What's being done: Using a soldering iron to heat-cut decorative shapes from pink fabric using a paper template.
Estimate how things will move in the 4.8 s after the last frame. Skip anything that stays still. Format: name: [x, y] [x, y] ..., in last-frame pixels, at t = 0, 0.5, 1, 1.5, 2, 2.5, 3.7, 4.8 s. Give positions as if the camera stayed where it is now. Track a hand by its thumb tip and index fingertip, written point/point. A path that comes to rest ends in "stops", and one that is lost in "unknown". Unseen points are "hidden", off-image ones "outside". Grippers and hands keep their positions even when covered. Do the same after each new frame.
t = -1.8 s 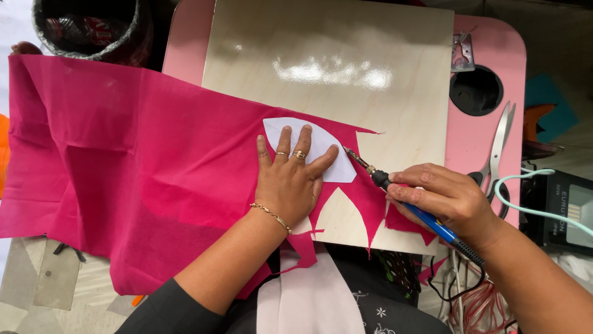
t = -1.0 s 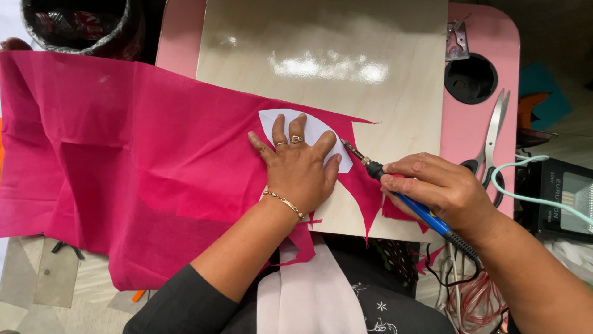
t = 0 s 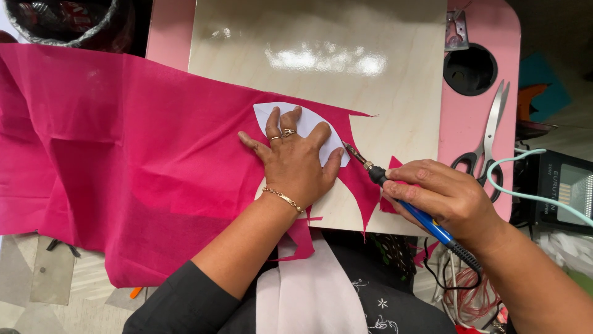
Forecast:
blue soldering iron: [413, 210] [413, 216] [414, 221] [416, 227] [418, 233] [419, 237] [450, 238] [370, 205]
white paper petal template: [302, 134] [301, 134] [301, 133] [300, 133] [300, 134] [300, 134] [308, 135] [297, 111]
pink fabric sheet: [158, 158] [158, 158] [158, 157] [158, 157] [159, 157] [159, 157] [155, 152] [148, 144]
left hand: [339, 151]/[327, 142] [339, 152]/[328, 142] [338, 153]/[327, 143] [337, 153]/[328, 141] [338, 153]/[328, 141] [338, 153]/[328, 141] [309, 154]/[320, 140] [309, 127]/[345, 113]
right hand: [385, 197]/[387, 186] [387, 203]/[390, 192] [386, 207]/[392, 199] [388, 210]/[392, 201] [390, 217]/[394, 207] [392, 221]/[394, 211] [415, 219]/[432, 211] [358, 180]/[365, 177]

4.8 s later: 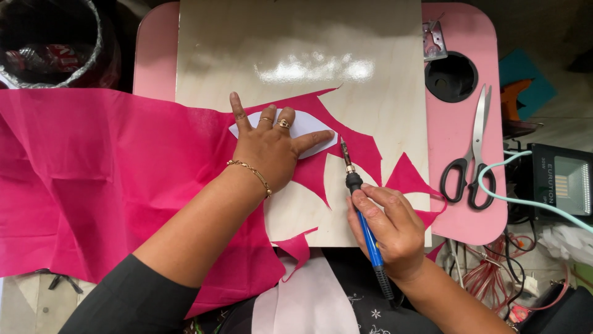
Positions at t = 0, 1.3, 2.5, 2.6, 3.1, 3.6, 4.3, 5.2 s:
blue soldering iron: [364, 223] [355, 223] [353, 231] [353, 232] [354, 234] [411, 215] [438, 182] [307, 243]
white paper petal template: [285, 133] [284, 133] [283, 133] [283, 133] [283, 133] [283, 132] [296, 154] [309, 159]
pink fabric sheet: [139, 181] [136, 180] [135, 181] [135, 181] [135, 182] [131, 185] [133, 202] [113, 171]
left hand: [298, 147]/[333, 130] [299, 149]/[332, 128] [299, 148]/[332, 127] [299, 149]/[331, 127] [298, 149]/[331, 127] [297, 152]/[331, 131] [332, 204]/[339, 169] [280, 146]/[299, 151]
right hand: [350, 198]/[357, 195] [343, 195]/[348, 194] [342, 202]/[345, 201] [342, 203]/[345, 201] [342, 205]/[345, 204] [387, 194]/[398, 192] [404, 177]/[417, 164] [289, 228]/[295, 221]

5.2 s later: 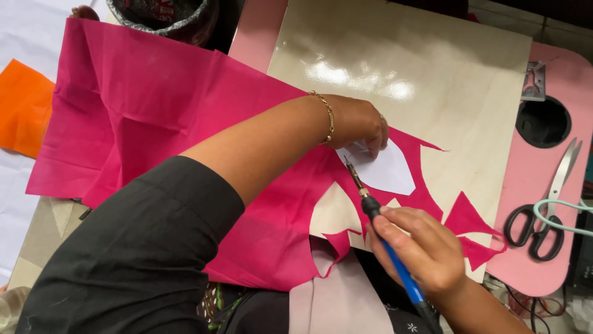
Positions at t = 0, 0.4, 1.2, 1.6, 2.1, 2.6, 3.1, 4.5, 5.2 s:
blue soldering iron: [389, 246] [359, 230] [351, 226] [350, 225] [348, 224] [351, 225] [355, 227] [369, 224] [379, 225]
left hand: [354, 144]/[371, 154] [346, 139]/[374, 154] [346, 140]/[375, 155] [346, 141]/[375, 156] [347, 140]/[374, 156] [346, 141]/[374, 156] stops
right hand: [370, 226]/[382, 221] [345, 202]/[350, 199] [341, 193]/[344, 191] [340, 192]/[343, 190] [340, 192]/[342, 188] [342, 191]/[345, 187] [345, 193]/[348, 191] [349, 197]/[356, 192] [356, 197]/[363, 195]

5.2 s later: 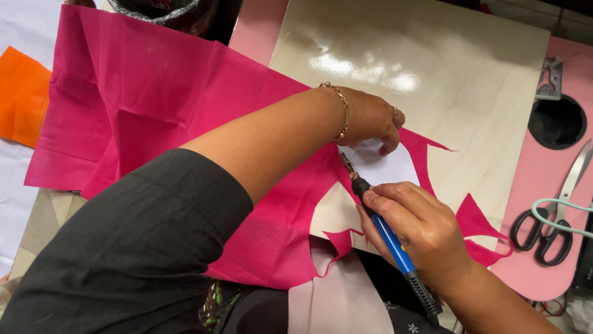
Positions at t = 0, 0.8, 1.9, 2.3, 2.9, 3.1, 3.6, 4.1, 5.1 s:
blue soldering iron: [384, 230] [393, 232] [402, 235] [405, 238] [405, 240] [406, 239] [412, 241] [418, 242] [427, 245]
left hand: [345, 137]/[377, 152] [348, 137]/[376, 153] [339, 136]/[373, 153] [344, 140]/[373, 153] [342, 149]/[374, 153] [342, 150]/[374, 154] [341, 151]/[373, 155] [343, 149]/[374, 153] [346, 158]/[372, 155]
right hand: [360, 200]/[368, 198] [366, 203]/[376, 203] [372, 209]/[378, 208] [373, 216]/[380, 211] [373, 216]/[381, 210] [374, 216]/[382, 211] [380, 220]/[387, 213] [384, 224]/[392, 215] [395, 228]/[400, 218]

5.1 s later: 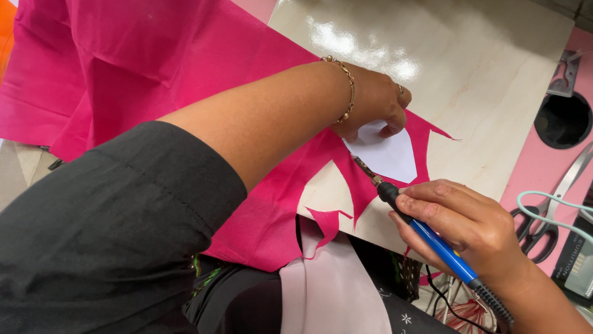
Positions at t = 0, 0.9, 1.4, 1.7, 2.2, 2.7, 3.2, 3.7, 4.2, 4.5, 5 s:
blue soldering iron: [429, 235] [428, 233] [433, 235] [436, 236] [438, 237] [446, 239] [464, 248] [532, 289] [508, 280] [432, 257] [411, 239]
white paper petal template: [384, 150] [383, 150] [383, 150] [384, 150] [384, 150] [384, 150] [387, 151] [378, 132] [377, 132] [380, 123] [379, 124]
pink fabric sheet: [183, 83] [183, 83] [183, 83] [184, 83] [184, 84] [184, 86] [185, 91] [193, 104] [188, 102] [194, 87] [194, 87]
left hand: [347, 136]/[375, 136] [348, 136]/[374, 136] [348, 135]/[374, 136] [349, 141]/[375, 135] [350, 140]/[375, 136] [351, 140]/[374, 135] [345, 134]/[382, 138] [341, 131]/[351, 128] [346, 132]/[368, 114] [348, 119]/[371, 106] [348, 119]/[371, 109]
right hand: [396, 214]/[403, 203] [393, 210]/[403, 202] [399, 214]/[405, 203] [401, 215]/[408, 204] [402, 217]/[410, 206] [406, 218]/[414, 206] [429, 229]/[438, 218] [479, 266]/[509, 242] [459, 250]/[486, 240] [402, 225]/[420, 221] [383, 209]/[397, 206]

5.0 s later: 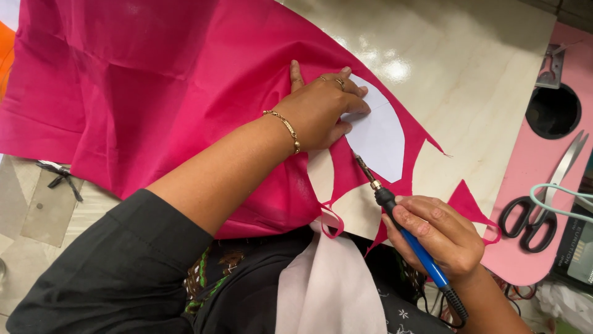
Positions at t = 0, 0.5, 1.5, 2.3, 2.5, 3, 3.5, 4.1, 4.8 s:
blue soldering iron: [412, 241] [411, 239] [419, 241] [430, 241] [433, 242] [444, 233] [447, 234] [449, 233] [457, 233]
pink fabric sheet: [193, 104] [193, 106] [194, 107] [197, 110] [198, 111] [198, 114] stops
left hand: [344, 127]/[366, 116] [345, 126]/[367, 115] [350, 139]/[367, 115] [353, 143]/[369, 109] [352, 143]/[370, 109] [344, 127]/[358, 134] [345, 148]/[364, 136] [356, 144]/[361, 131] [361, 150]/[367, 128]
right hand: [384, 213]/[397, 210] [382, 212]/[395, 207] [387, 215]/[401, 210] [394, 216]/[406, 209] [396, 218]/[407, 210] [404, 213]/[416, 205] [407, 214]/[417, 205] [409, 215]/[420, 204] [416, 220]/[425, 204]

